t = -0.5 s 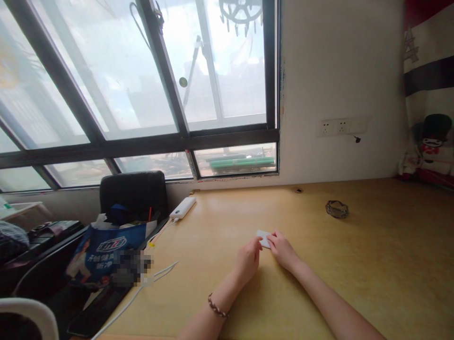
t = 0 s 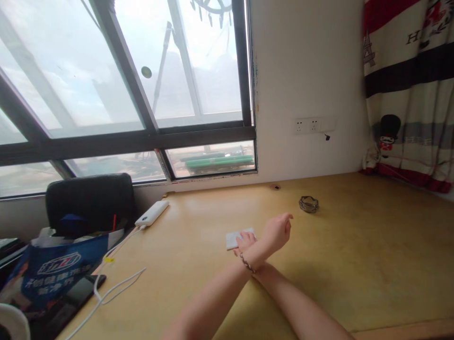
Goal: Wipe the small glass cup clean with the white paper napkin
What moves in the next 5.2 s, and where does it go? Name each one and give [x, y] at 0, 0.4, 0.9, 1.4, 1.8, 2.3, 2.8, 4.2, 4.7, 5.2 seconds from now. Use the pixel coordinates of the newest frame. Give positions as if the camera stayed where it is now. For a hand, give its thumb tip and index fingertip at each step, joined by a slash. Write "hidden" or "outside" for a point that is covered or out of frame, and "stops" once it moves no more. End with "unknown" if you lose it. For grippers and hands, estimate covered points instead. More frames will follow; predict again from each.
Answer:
small faceted glass cup: [309, 204] [309, 204] [308, 203] [264, 202] [193, 216] [187, 220] stops
white paper napkin: [239, 239] [240, 238] [239, 237] [232, 241] [231, 242] [232, 246] [232, 245] [197, 239] [174, 247] [162, 256]
left hand: [287, 225]/[292, 225] [317, 219]/[320, 206] [312, 212]/[313, 208] [267, 211]/[267, 208] [194, 225]/[195, 221] [187, 227]/[189, 224] [190, 227]/[193, 219] [209, 239]/[211, 239] [186, 244]/[187, 243] [179, 245]/[177, 249]
right hand: [236, 249]/[235, 242] [237, 249]/[238, 242] [237, 248]/[237, 242] [238, 250]/[232, 240] [236, 250]/[234, 242] [238, 255]/[235, 244] [238, 255]/[236, 244] [252, 238]/[248, 241] stops

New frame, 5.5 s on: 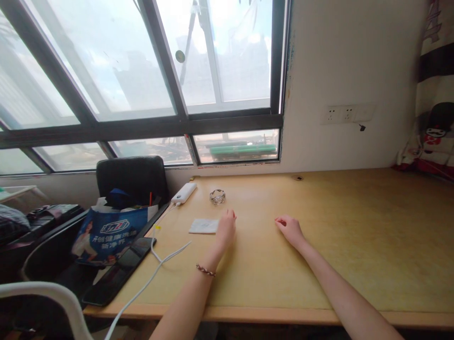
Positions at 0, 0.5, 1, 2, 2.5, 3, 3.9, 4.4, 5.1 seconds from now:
left hand: [235, 218]/[236, 219] [266, 212]/[271, 218] [273, 223]/[275, 220] [272, 221]/[275, 227] [272, 221]/[276, 226] [272, 220]/[275, 227] [273, 220]/[276, 228] [272, 220]/[276, 228] [239, 215]/[230, 212]
right hand: [277, 222]/[275, 224] [273, 220]/[275, 228] [271, 223]/[273, 234] stops

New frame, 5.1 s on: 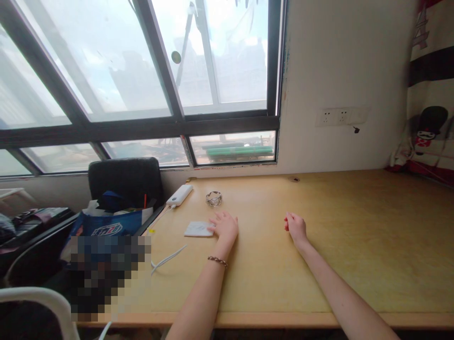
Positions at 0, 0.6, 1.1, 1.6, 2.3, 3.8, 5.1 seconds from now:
small faceted glass cup: [214, 198] [214, 198] [214, 198] [214, 198] [214, 198] [271, 212] [270, 219]
white paper napkin: [199, 229] [274, 226] [269, 228] [269, 217] [274, 223] [280, 219] [281, 230]
left hand: [236, 218]/[226, 214] [266, 230]/[270, 225] [261, 223]/[263, 220] [260, 218]/[254, 211] [245, 216]/[247, 214] [270, 226]/[275, 222] [260, 215]/[265, 211]
right hand: [288, 213]/[285, 222] [287, 213]/[284, 221] [274, 224]/[272, 227] [281, 215]/[279, 214] [281, 219]/[278, 218] [279, 214]/[277, 214] [280, 215]/[281, 211]

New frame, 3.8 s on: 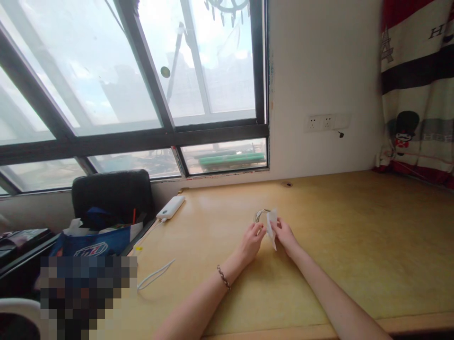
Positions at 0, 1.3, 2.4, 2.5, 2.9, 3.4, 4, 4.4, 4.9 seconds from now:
small faceted glass cup: [262, 220] [261, 228] [264, 233] [265, 233] [264, 233] [264, 228] [266, 231] [264, 229] [262, 228]
white paper napkin: [272, 228] [274, 239] [269, 240] [269, 239] [269, 238] [267, 243] [270, 241] [270, 237] [269, 237]
left hand: [264, 234]/[269, 231] [253, 224]/[258, 219] [264, 236]/[261, 219] [263, 234]/[262, 220] [260, 229]/[262, 223] [262, 232]/[269, 229] [258, 228]/[267, 229] [265, 234]/[266, 226] [262, 231]/[262, 226]
right hand: [272, 222]/[270, 221] [273, 222]/[275, 218] [268, 231]/[267, 230] [270, 227]/[270, 231] [268, 230]/[266, 227] [266, 228]/[262, 237] [272, 226]/[271, 230] [266, 230]/[268, 227] [272, 220]/[266, 226]

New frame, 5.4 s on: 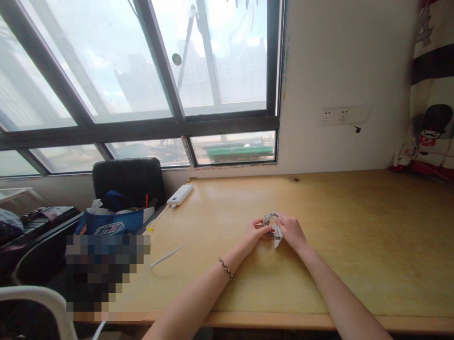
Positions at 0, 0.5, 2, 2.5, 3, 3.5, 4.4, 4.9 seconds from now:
left hand: [272, 226]/[272, 224] [268, 223]/[271, 222] [271, 227]/[271, 219] [267, 223]/[271, 225] [264, 220]/[272, 231] [271, 230]/[272, 224] [271, 226]/[273, 233] [266, 222]/[271, 229]
right hand: [277, 221]/[273, 216] [275, 223]/[269, 222] [273, 220]/[274, 228] [270, 224]/[273, 228] [272, 222]/[273, 228] [271, 219]/[270, 233] [277, 222]/[277, 228] [273, 221]/[276, 227]

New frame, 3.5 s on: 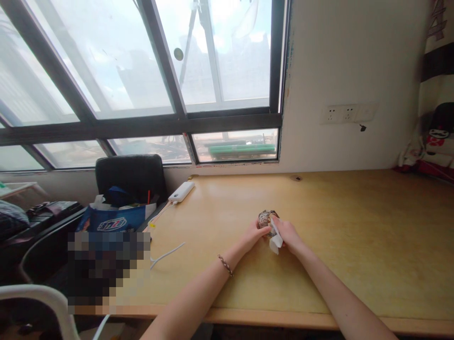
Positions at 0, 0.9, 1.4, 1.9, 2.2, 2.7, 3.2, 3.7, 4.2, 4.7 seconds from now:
small faceted glass cup: [267, 221] [272, 219] [270, 221] [272, 223] [269, 223] [266, 233] [270, 232] [280, 211] [271, 216] [268, 221]
white paper napkin: [275, 238] [276, 235] [277, 238] [279, 239] [276, 240] [278, 244] [281, 242] [274, 222] [272, 226] [265, 220]
left hand: [272, 228]/[273, 222] [272, 225]/[274, 232] [267, 221]/[272, 227] [274, 227]/[274, 231] [267, 222]/[270, 229] [262, 222]/[262, 237] [265, 228]/[267, 238] [267, 222]/[270, 227] [272, 224]/[276, 227] [265, 227]/[267, 222]
right hand: [272, 217]/[271, 231] [279, 221]/[278, 227] [274, 219]/[277, 226] [277, 218]/[276, 227] [271, 222]/[273, 230] [271, 223]/[274, 230] [269, 223]/[272, 232] [277, 214]/[278, 213] [273, 219]/[272, 215] [273, 221]/[272, 215]

